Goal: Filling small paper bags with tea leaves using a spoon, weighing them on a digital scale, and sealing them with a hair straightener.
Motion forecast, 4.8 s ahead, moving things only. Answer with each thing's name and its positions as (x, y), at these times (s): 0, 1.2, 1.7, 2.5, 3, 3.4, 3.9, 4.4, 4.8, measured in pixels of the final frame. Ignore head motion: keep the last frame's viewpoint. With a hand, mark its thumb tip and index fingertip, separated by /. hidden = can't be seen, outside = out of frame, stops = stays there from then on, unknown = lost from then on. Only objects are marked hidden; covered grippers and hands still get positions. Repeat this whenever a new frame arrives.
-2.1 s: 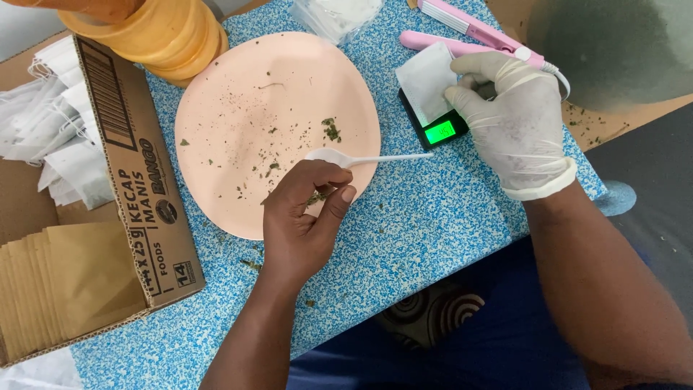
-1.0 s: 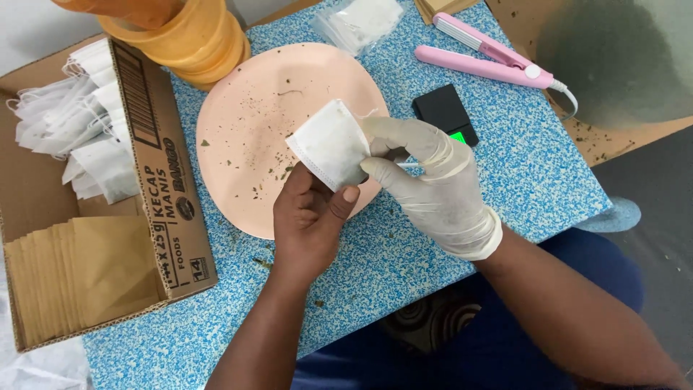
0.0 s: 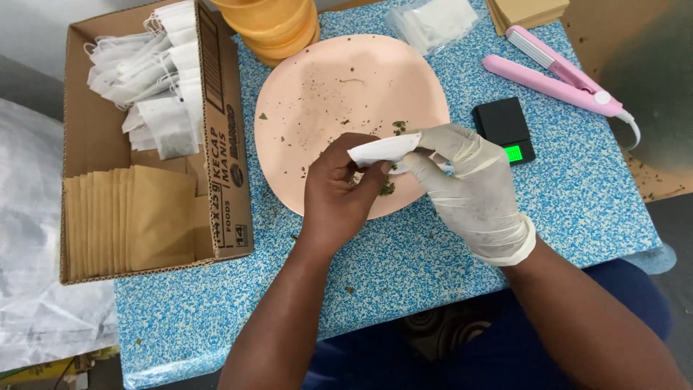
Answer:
white filled tea bag: (384, 151) (360, 141) (365, 145) (400, 177) (398, 180) (399, 180) (400, 176) stops
pink hair straightener: (558, 79) (556, 73) (576, 47) (440, 152) (437, 155) (437, 155) (440, 153) stops
left hand: (386, 164)/(384, 144) (366, 150)/(360, 130) (366, 152)/(369, 135) (398, 171)/(405, 147) (392, 171)/(399, 147) stops
right hand: (404, 158)/(399, 137) (562, 99)/(566, 69) (586, 85)/(593, 38) (448, 181)/(455, 125) (446, 177)/(454, 132) (444, 176)/(454, 134) (445, 170)/(459, 131) stops

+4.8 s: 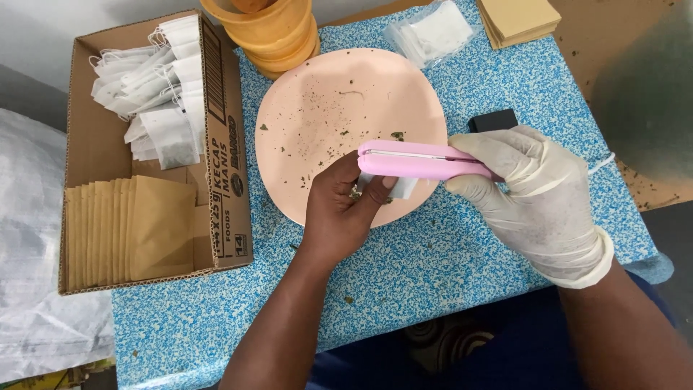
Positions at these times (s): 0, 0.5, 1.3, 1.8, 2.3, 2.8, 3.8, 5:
white filled tea bag: (397, 184) (397, 183) (397, 183) (398, 184) (398, 184) (397, 184) (387, 173) (377, 168)
pink hair straightener: (437, 161) (436, 161) (436, 159) (437, 160) (435, 160) (436, 160) (471, 134) (564, 75)
left hand: (391, 178)/(397, 156) (390, 175)/(396, 157) (388, 175)/(395, 154) (388, 176)/(396, 154) (388, 174)/(395, 153) (388, 175)/(395, 154) (387, 174)/(376, 189) (381, 171)/(379, 166)
right hand: (440, 177)/(453, 140) (440, 178)/(453, 139) (443, 175)/(453, 139) (443, 177)/(454, 138) (441, 174)/(453, 139) (440, 176)/(453, 139) (470, 159)/(473, 115) (504, 125)/(495, 99)

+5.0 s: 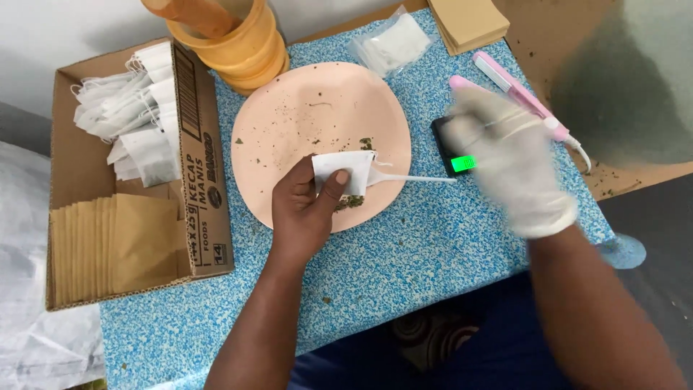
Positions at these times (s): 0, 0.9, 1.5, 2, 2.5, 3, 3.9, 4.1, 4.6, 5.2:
white filled tea bag: (344, 172) (316, 229) (317, 240) stops
brown paper envelope: (469, 19) (469, 19) (469, 19) (469, 19) (462, 7) outside (330, 78) (296, 99) (285, 91) (308, 97)
left hand: (344, 175)/(344, 171) (300, 235)/(300, 230) (292, 238)/(273, 211) (287, 241)/(258, 218) (289, 241)/(264, 224) (314, 193)/(297, 165) (315, 133)/(312, 116) (314, 141)/(310, 115) (319, 152)/(308, 122) (325, 154)/(321, 137)
right hand: (454, 125)/(445, 102) (329, 225)/(325, 201) (469, 68)/(464, 43) (481, 44)/(469, 30) (464, 46)/(460, 45) (477, 32)/(477, 34) (374, 84)/(365, 66) (327, 136)/(317, 110) (327, 133)/(315, 111) (333, 155)/(328, 129)

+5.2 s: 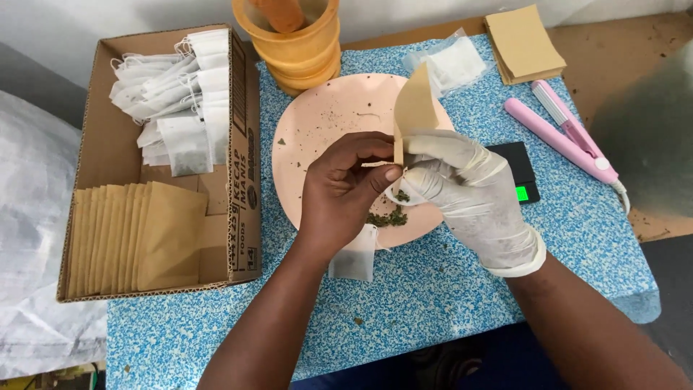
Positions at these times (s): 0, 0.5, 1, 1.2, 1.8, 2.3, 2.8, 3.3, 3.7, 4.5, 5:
brown paper envelope: (413, 110) (429, 116) (425, 123) (425, 125) (430, 117) (413, 115) (426, 109) (422, 108) (414, 112) (400, 116) (410, 138)
left hand: (395, 170)/(393, 151) (405, 173)/(404, 157) (407, 182)/(400, 164) (407, 183)/(399, 166) (402, 177)/(406, 171) (398, 177)/(406, 167) (397, 182)/(407, 175) (394, 179)/(400, 174) (398, 183)/(392, 194) (396, 177)/(394, 184) (380, 158)/(363, 119)
right hand: (404, 172)/(400, 144) (404, 185)/(405, 150) (407, 197)/(406, 164) (406, 197)/(406, 165) (404, 190)/(405, 161) (427, 172)/(420, 171) (428, 172)/(411, 155) (422, 173)/(409, 162) (424, 173)/(412, 174) (416, 174)/(408, 163) (436, 164)/(432, 163)

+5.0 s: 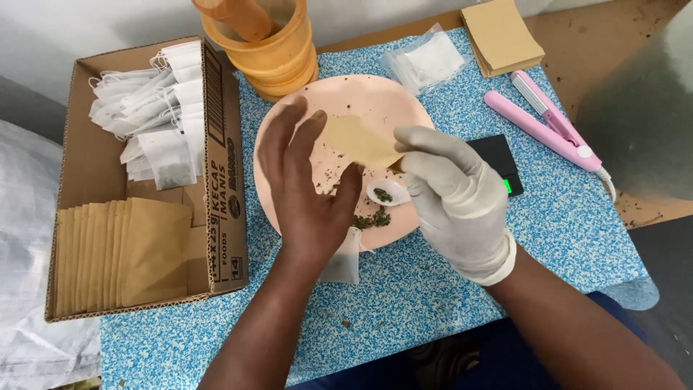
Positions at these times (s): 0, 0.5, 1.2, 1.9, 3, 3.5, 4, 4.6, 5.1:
brown paper envelope: (361, 141) (373, 163) (380, 155) (383, 166) (392, 173) (392, 192) (394, 205) (381, 201) (369, 183)
left hand: (351, 160)/(327, 123) (339, 165)/(356, 159) (350, 165)/(355, 147) (337, 164)/(358, 154) (352, 169)/(361, 157) (364, 173)/(381, 154) (366, 218)/(401, 167) (368, 235)/(398, 155) (360, 211)/(387, 138)
right hand: (405, 163)/(399, 162) (397, 170)/(396, 176) (399, 162)/(402, 165) (390, 171)/(413, 177) (410, 188)/(420, 187) (396, 201)/(394, 193) (406, 204)/(385, 210) (397, 193)/(399, 215) (394, 191)/(379, 195)

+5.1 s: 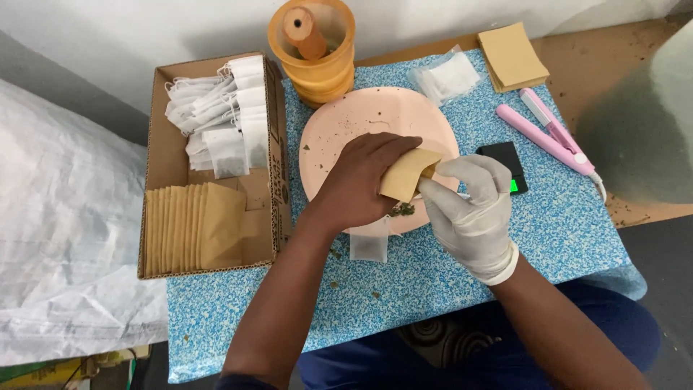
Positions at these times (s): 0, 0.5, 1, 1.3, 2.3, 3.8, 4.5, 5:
brown paper envelope: (407, 174) (415, 190) (426, 212) (427, 200) (420, 185) (408, 156) (405, 161) (399, 170)
left hand: (397, 197)/(423, 140) (406, 213)/(434, 158) (408, 229)/(455, 182) (409, 219)/(451, 177) (393, 197)/(436, 152) (356, 149)/(360, 140) (357, 153)/(363, 146) (350, 156)/(359, 148)
right hand: (425, 182)/(415, 184) (414, 201)/(420, 206) (413, 226)/(422, 223) (427, 212)/(429, 209) (423, 207)/(425, 202) (416, 176)/(406, 165) (407, 183)/(406, 166) (410, 183)/(400, 178)

